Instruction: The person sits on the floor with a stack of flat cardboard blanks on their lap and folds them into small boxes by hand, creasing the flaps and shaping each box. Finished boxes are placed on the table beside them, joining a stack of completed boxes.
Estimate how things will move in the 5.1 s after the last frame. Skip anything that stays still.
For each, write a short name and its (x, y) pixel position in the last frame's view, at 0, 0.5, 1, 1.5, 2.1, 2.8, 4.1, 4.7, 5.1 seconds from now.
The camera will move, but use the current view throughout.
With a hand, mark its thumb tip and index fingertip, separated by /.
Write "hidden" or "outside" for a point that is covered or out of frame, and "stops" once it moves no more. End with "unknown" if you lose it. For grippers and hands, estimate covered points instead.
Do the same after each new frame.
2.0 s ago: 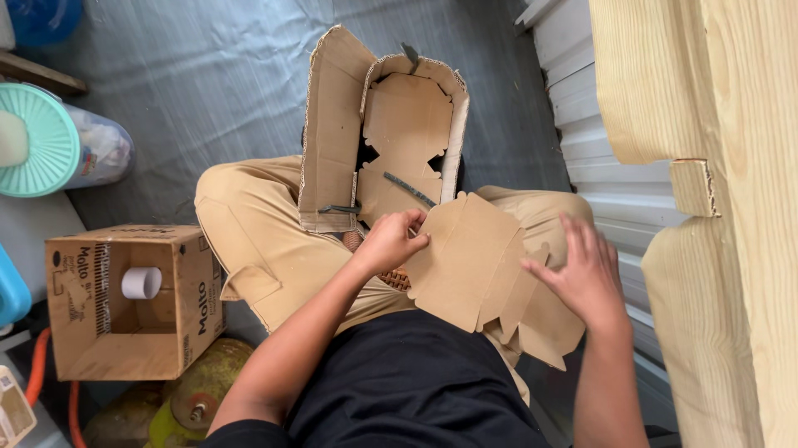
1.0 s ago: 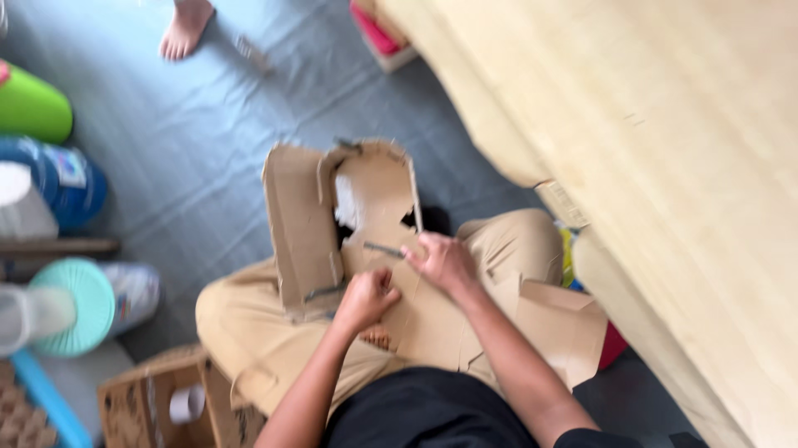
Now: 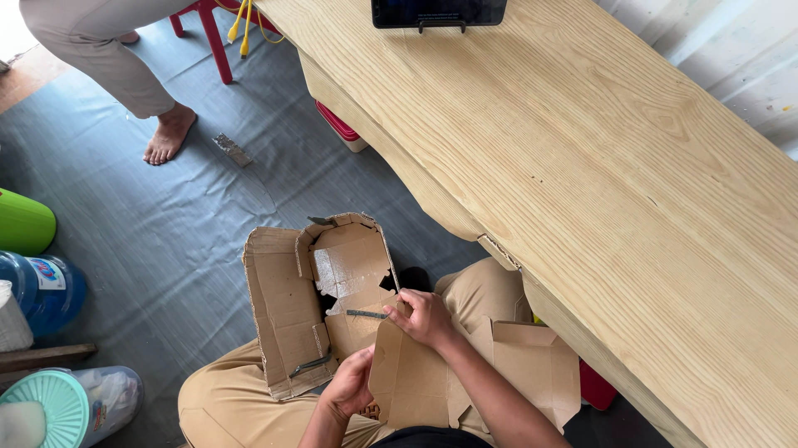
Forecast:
stack of flat brown cardboard box blanks: (471, 380) (466, 375) (470, 374) (471, 373) (467, 372) (461, 362) stops
left hand: (373, 341)/(398, 341) (375, 342)/(383, 346) (380, 357)/(389, 353) (388, 353)/(398, 351) (386, 358)/(394, 355) (315, 295)/(317, 292) (374, 349)/(357, 352) (371, 348)/(357, 348) (371, 343)/(358, 342)
right hand: (380, 308)/(401, 303) (376, 305)/(397, 302) (378, 309)/(396, 305) (384, 299)/(398, 300) (380, 305)/(397, 306) (369, 304)/(389, 300) (371, 302)/(390, 298) (366, 304)/(388, 300) (362, 303)/(386, 300)

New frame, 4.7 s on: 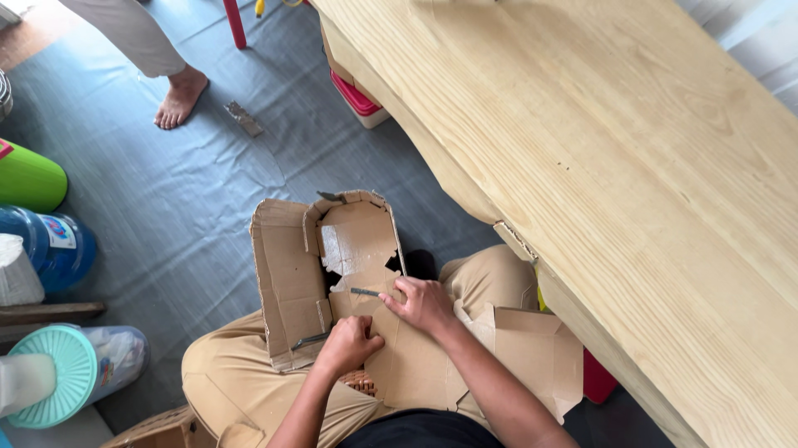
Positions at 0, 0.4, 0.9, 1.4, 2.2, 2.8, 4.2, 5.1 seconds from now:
stack of flat brown cardboard box blanks: (469, 358) (469, 358) (458, 360) (438, 364) (356, 322) (370, 340) (378, 321) (390, 303)
left hand: (379, 338)/(365, 337) (379, 333)/(367, 332) (380, 341)/(399, 333) (368, 379)/(383, 374) (392, 352)/(389, 350) (405, 362)/(406, 359) (409, 347)/(405, 346) (409, 325)/(415, 328)
right hand: (377, 295)/(399, 292) (373, 295)/(397, 292) (377, 298)/(401, 293) (372, 333)/(394, 312) (405, 353)/(407, 347) (427, 355)/(420, 354) (412, 337)/(414, 334) (417, 322)/(419, 322)

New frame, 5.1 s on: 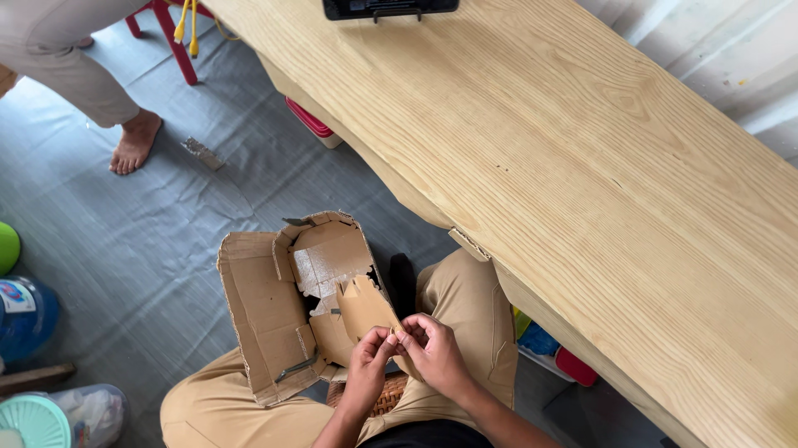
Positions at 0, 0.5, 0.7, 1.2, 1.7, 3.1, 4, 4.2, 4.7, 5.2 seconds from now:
stack of flat brown cardboard box blanks: (372, 317) (372, 342) (372, 355) (334, 405) (278, 409) (366, 352) (354, 361) (324, 362) (313, 347) (284, 347)
left hand: (393, 336)/(399, 338) (325, 320)/(332, 324) (314, 321)/(312, 339) (324, 414)/(315, 368) (247, 390)/(252, 375) (291, 399)/(324, 355) (350, 394)/(350, 384) (312, 378)/(312, 372) (311, 385)/(304, 371) (273, 377)/(267, 371)
right hand: (400, 332)/(402, 332) (400, 346)/(405, 342) (403, 367)/(406, 361) (395, 406)/(375, 403) outside/(332, 372) (370, 351)/(392, 310) (358, 361)/(376, 326) (354, 391)/(368, 313) (359, 342)/(358, 336) (362, 373)/(366, 342)

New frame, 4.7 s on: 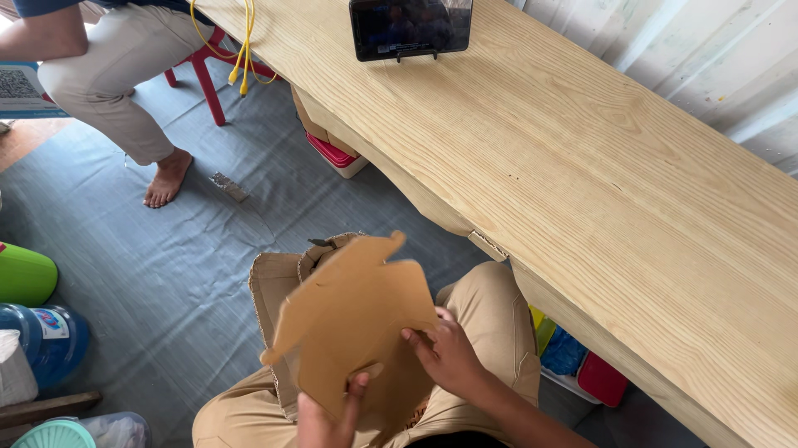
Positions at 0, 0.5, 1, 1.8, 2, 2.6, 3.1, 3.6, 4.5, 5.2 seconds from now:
stack of flat brown cardboard box blanks: (362, 339) (333, 341) (329, 343) (360, 279) (363, 278) (349, 302) (339, 319) (367, 301) (345, 322) (359, 323)
left hand: (360, 374)/(353, 363) (320, 375)/(314, 370) (280, 406)/(303, 364) (340, 364)/(352, 368) (339, 376)/(350, 373) (367, 363)/(386, 356) (338, 373)/(358, 367) (301, 413)/(362, 353) (334, 356)/(346, 365) (345, 353)/(355, 347)
right hand: (405, 331)/(403, 327) (411, 357)/(414, 329) (427, 373)/(417, 366) (416, 349)/(406, 339) (422, 345)/(414, 332) (372, 405)/(368, 374) (414, 353)/(393, 348) (386, 358)/(398, 320) (394, 351)/(385, 352) (399, 332)/(410, 349)

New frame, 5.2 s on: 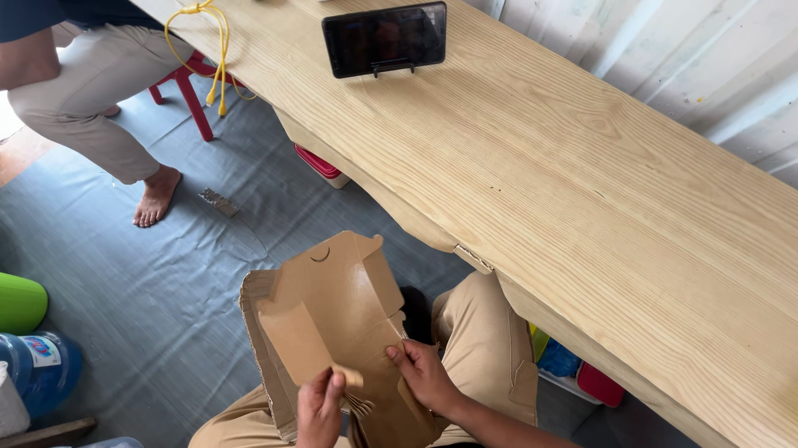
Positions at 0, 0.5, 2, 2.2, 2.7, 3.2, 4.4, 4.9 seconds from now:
stack of flat brown cardboard box blanks: (349, 342) (356, 342) (349, 391) (338, 398) (368, 378) (383, 379) (343, 419) (320, 390)
left hand: (336, 374)/(346, 367) (334, 358)/(342, 366) (274, 427)/(300, 398) (293, 402)/(294, 386) (376, 407)/(343, 370) outside/(354, 381) (297, 413)/(321, 398) (320, 385)/(295, 362)
right hand: (390, 350)/(401, 366) (423, 323)/(390, 335) (393, 377)/(388, 369) (412, 411)/(400, 379) (391, 420)/(399, 335) (428, 408)/(419, 335) outside/(342, 402) (346, 352)/(339, 318)

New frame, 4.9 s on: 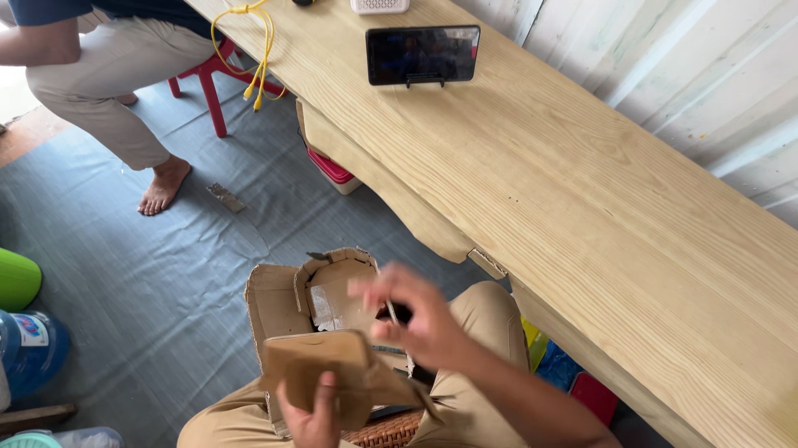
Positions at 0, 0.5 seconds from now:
stack of flat brown cardboard box blanks: (330, 380) (328, 399)
left hand: (332, 374)/(307, 351) (305, 394)/(264, 372)
right hand: (377, 332)/(367, 303) (433, 78)/outside

